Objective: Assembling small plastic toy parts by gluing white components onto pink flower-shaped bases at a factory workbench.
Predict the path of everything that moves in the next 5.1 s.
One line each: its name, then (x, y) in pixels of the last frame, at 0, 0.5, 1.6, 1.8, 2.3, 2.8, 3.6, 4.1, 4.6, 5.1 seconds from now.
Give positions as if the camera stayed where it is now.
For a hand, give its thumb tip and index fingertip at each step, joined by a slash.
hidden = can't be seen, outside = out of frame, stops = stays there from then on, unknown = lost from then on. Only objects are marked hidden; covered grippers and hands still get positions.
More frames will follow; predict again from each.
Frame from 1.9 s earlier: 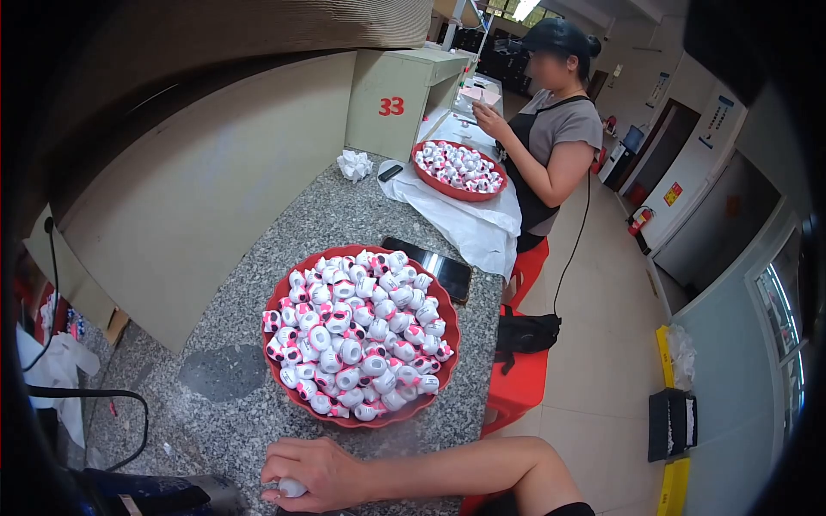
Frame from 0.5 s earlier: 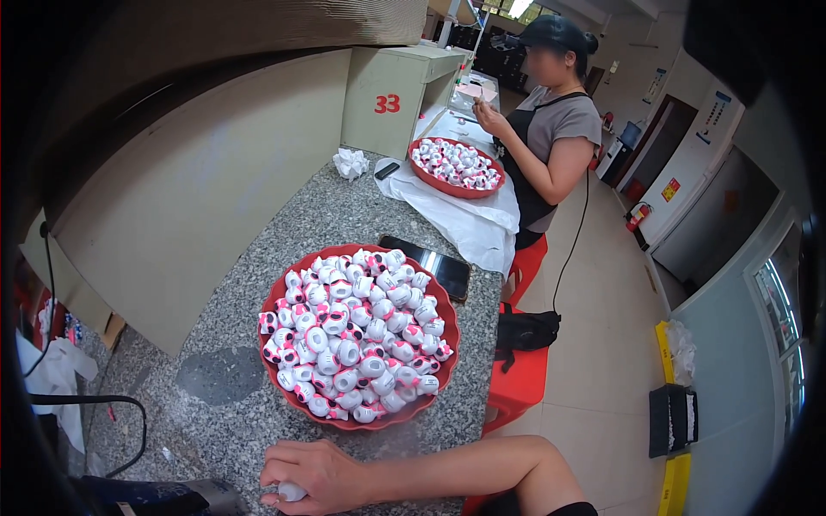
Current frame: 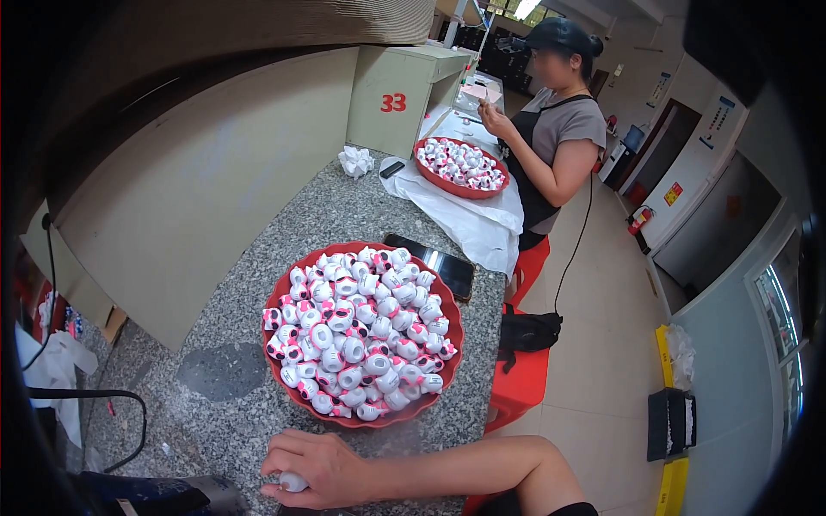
small white glue bottle: (293, 481) (291, 480) (288, 484) (288, 483) (289, 486) (290, 477) (306, 471) (290, 457) (301, 441) hidden
right hand: (271, 489)/(280, 472) (268, 490)/(282, 471) (269, 494)/(278, 474) (270, 493)/(280, 473) (272, 497)/(283, 477) (269, 491)/(280, 472) (267, 488)/(280, 469) (267, 470)/(279, 454) (279, 450)/(289, 440) unknown

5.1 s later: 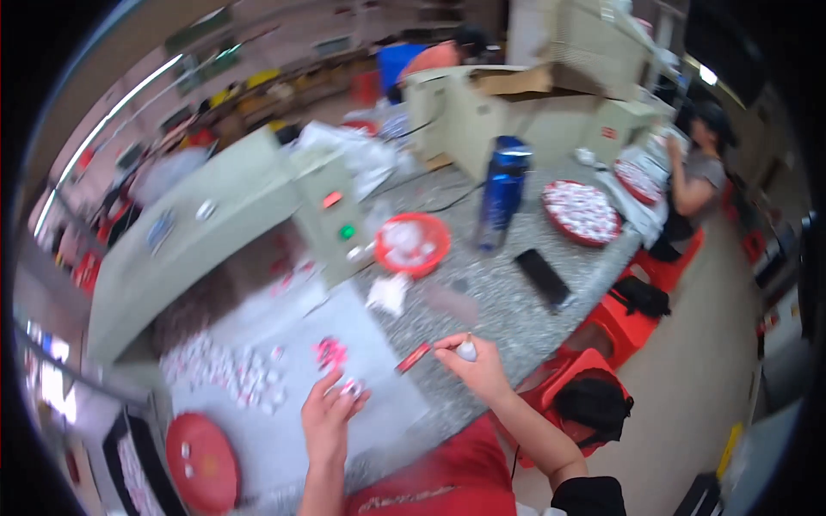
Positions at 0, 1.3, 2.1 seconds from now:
small white glue bottle: (466, 350) hidden (397, 392)
white and pink toy figure: (351, 390) (333, 397) (228, 427)
left hand: (344, 393)/(340, 377) (333, 410)/(322, 391) (236, 436)/(224, 427)

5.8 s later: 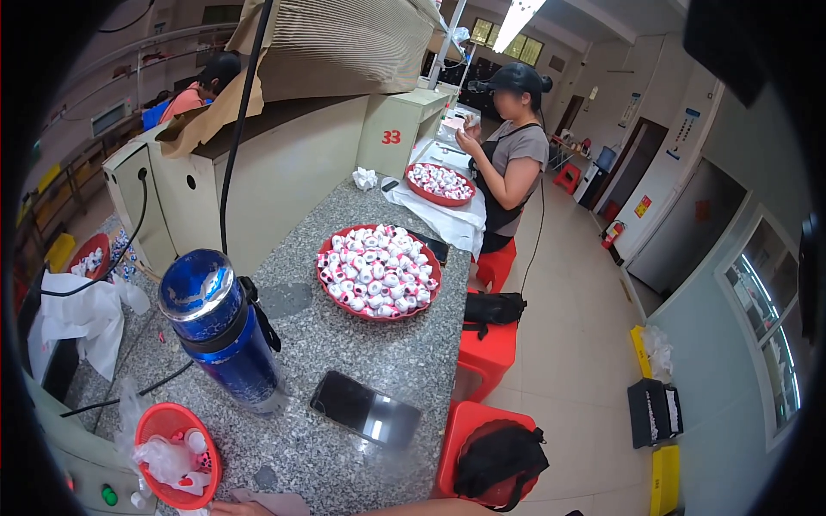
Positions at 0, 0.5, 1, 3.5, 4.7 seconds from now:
right hand: outside outside outside (232, 481)/(229, 477) (235, 482)/(234, 479)

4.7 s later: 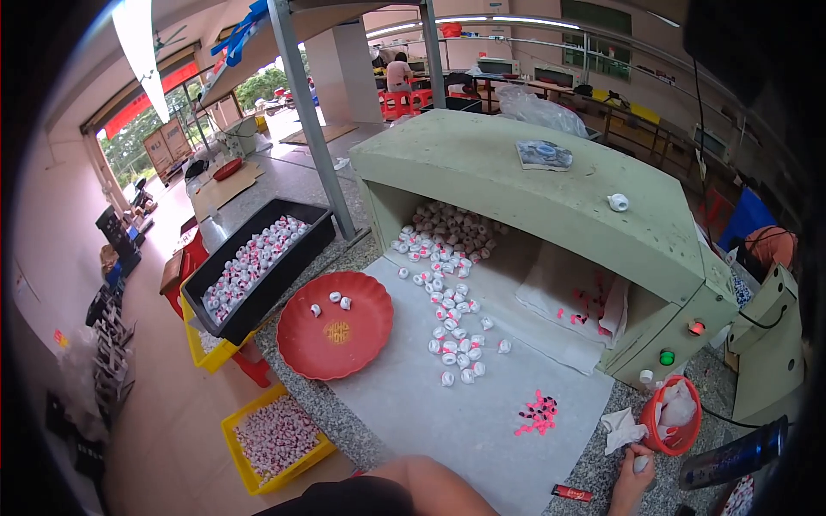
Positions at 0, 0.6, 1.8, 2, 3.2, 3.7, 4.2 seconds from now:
small white glue bottle: (640, 463) (629, 451) (568, 457) (557, 457) (546, 481) stops
white and pink toy figure: (467, 375) (467, 375) (522, 410) (521, 406) (523, 416) stops
right hand: (631, 451)/(632, 449) (624, 441)/(630, 437) (546, 456)/(572, 438) (540, 460)/(560, 444) (534, 471)/(555, 461) stops

